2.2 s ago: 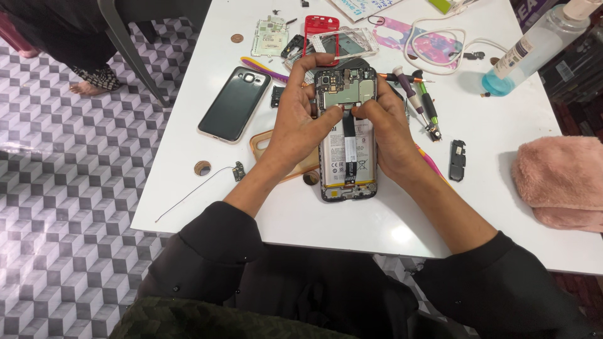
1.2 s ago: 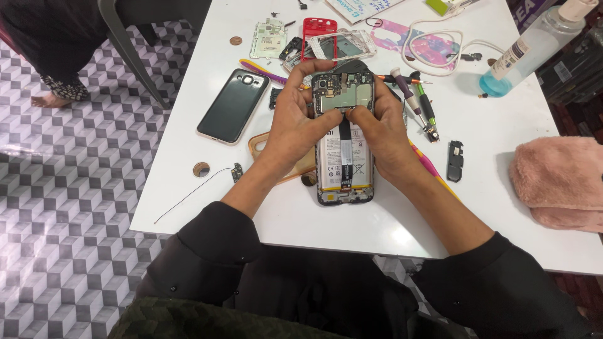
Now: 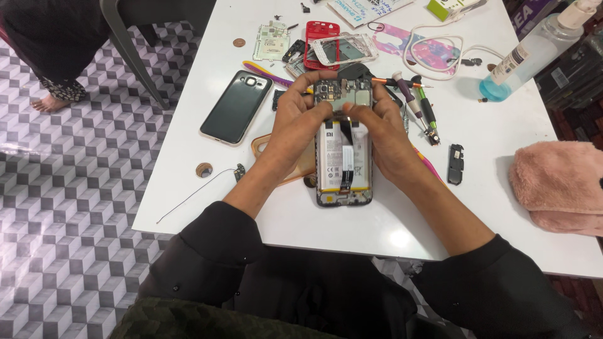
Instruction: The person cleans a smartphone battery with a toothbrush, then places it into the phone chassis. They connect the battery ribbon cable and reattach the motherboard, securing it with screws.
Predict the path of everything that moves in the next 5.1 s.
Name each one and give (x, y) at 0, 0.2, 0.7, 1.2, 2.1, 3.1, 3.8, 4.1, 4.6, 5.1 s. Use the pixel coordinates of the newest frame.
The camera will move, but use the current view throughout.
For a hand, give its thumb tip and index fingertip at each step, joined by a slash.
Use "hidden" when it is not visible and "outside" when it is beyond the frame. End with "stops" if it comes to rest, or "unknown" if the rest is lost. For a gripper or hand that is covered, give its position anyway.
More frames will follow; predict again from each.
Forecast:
opened smartphone with exposed battery and motherboard: (343, 141) (333, 114) (342, 112) (351, 112) (352, 108) (352, 103) (349, 100) (347, 100) (343, 100) (337, 100)
left hand: (329, 108)/(334, 75) (316, 91)/(311, 52) (331, 93)/(316, 40) (355, 110)/(325, 44) (358, 117)/(333, 49) (353, 115)/(331, 48) (348, 119)/(332, 51) (337, 124)/(329, 50) (336, 122)/(324, 47) (332, 124)/(319, 46)
right hand: (348, 109)/(349, 83) (340, 114)/(376, 68) (356, 109)/(357, 90) (366, 101)/(367, 88) (364, 105)/(369, 89) (360, 106)/(364, 89) (356, 107)/(354, 91) (355, 109)/(350, 93) (354, 113)/(346, 92) (351, 115)/(347, 110)

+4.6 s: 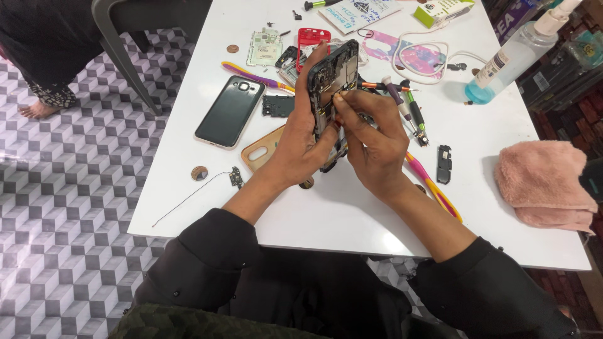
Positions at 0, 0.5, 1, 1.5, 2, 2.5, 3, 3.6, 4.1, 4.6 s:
opened smartphone with exposed battery and motherboard: (333, 105) (327, 105) (322, 105) (332, 106) (328, 106) (336, 110) (340, 113) stops
left hand: (326, 127)/(313, 55) (323, 129)/(309, 54) (319, 124)/(305, 50) (323, 138)/(312, 60) (325, 110)/(301, 53) (335, 108)/(322, 57) (343, 115)/(327, 64) (346, 119)/(332, 64) stops
right hand: (343, 118)/(335, 98) (341, 120)/(337, 115) (335, 134)/(336, 132) (329, 134)/(337, 142) (360, 103)/(379, 77) (337, 109)/(367, 51) (347, 102)/(360, 71) (349, 103)/(360, 73) (352, 104)/(360, 76) (354, 103)/(359, 77)

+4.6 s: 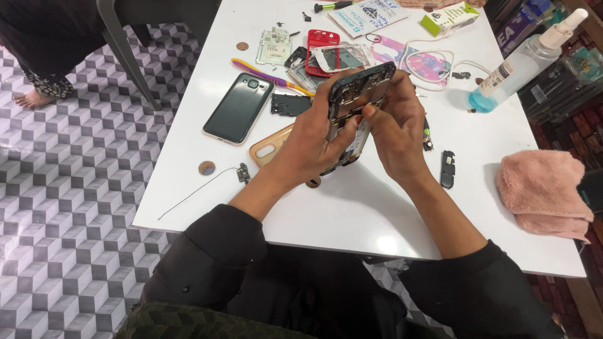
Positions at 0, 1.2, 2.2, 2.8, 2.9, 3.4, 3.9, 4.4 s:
opened smartphone with exposed battery and motherboard: (354, 118) (358, 110) (342, 109) (342, 116) (339, 114) (328, 106) stops
left hand: (357, 120)/(348, 71) (360, 124)/(350, 76) (348, 103)/(325, 61) (335, 89)/(330, 67) (329, 86)/(326, 68) (309, 84)/(302, 67) (310, 85)/(300, 61) (308, 90)/(306, 47)
right hand: (367, 106)/(373, 81) (372, 110)/(371, 94) (355, 102)/(371, 69) (350, 99)/(375, 72) (341, 105)/(381, 68) (347, 112)/(350, 94) (360, 101)/(357, 99) (360, 100)/(356, 99)

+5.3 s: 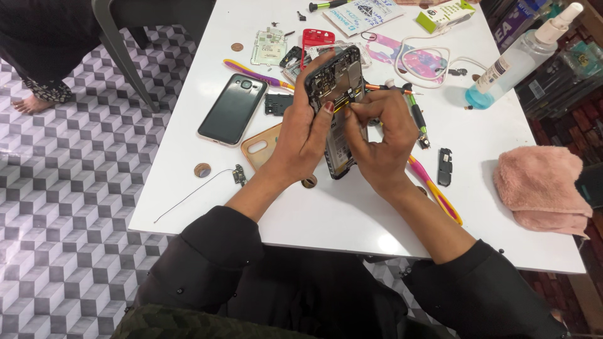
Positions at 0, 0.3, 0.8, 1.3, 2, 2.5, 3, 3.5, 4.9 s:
opened smartphone with exposed battery and motherboard: (338, 112) (336, 112) (337, 112) (338, 113) (339, 113) (339, 113) (339, 114) (340, 114) (338, 133)
left hand: (326, 104)/(321, 59) (323, 101)/(315, 59) (325, 102)/(319, 59) (324, 102)/(318, 59) (328, 103)/(321, 60) (327, 105)/(322, 61) (329, 103)/(323, 60) (326, 105)/(323, 61) (332, 113)/(328, 70)
right hand: (350, 110)/(361, 111) (338, 116)/(343, 102) (343, 109)/(344, 99) (345, 110)/(344, 98) (347, 109)/(352, 98) (345, 112)/(351, 98) (344, 111)/(350, 98) (342, 114)/(346, 99) (346, 110)/(343, 88)

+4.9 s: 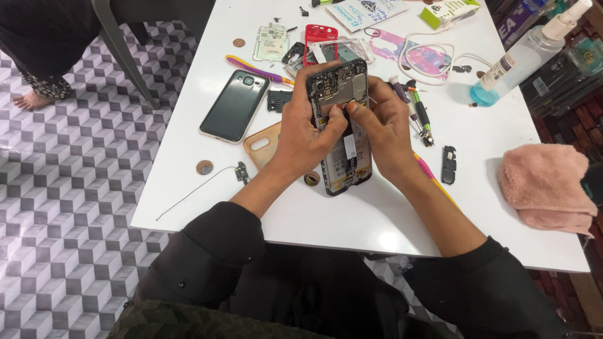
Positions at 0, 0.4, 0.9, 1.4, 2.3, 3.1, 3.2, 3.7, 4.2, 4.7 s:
opened smartphone with exposed battery and motherboard: (342, 128) (351, 132) (356, 130) (353, 130) (358, 131) (361, 144) (361, 142) (355, 130) (353, 122) (354, 121)
left hand: (336, 109)/(332, 64) (343, 112)/(342, 65) (349, 127)/(347, 76) (350, 122)/(347, 78) (352, 139)/(349, 101) (350, 152)/(347, 129) (347, 149)/(348, 129) (346, 138)/(339, 114) (342, 134)/(331, 105) (342, 132)/(331, 106)
right hand: (350, 105)/(347, 83) (358, 108)/(360, 93) (368, 112)/(373, 91) (366, 117)/(375, 89) (354, 138)/(373, 99) (353, 137)/(377, 121) (352, 137)/(377, 120) (350, 133)/(371, 114) (351, 126)/(371, 110) (352, 125)/(370, 106)

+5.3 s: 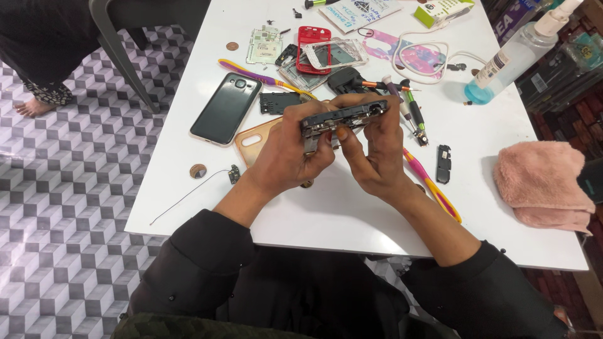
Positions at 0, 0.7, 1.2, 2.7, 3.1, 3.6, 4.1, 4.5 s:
opened smartphone with exposed battery and motherboard: (341, 127) (338, 126) (358, 163) (337, 205) stops
left hand: (331, 137)/(318, 108) (328, 131)/(317, 101) (344, 137)/(325, 105) (313, 239)/(307, 208) (314, 242)/(305, 211) (317, 245)/(307, 216) stops
right hand: (339, 129)/(358, 113) (341, 129)/(357, 106) (361, 139)/(338, 97) (331, 210)/(325, 193) (335, 211)/(324, 196) (333, 211)/(322, 196) (324, 208)/(316, 196) (323, 203)/(314, 193)

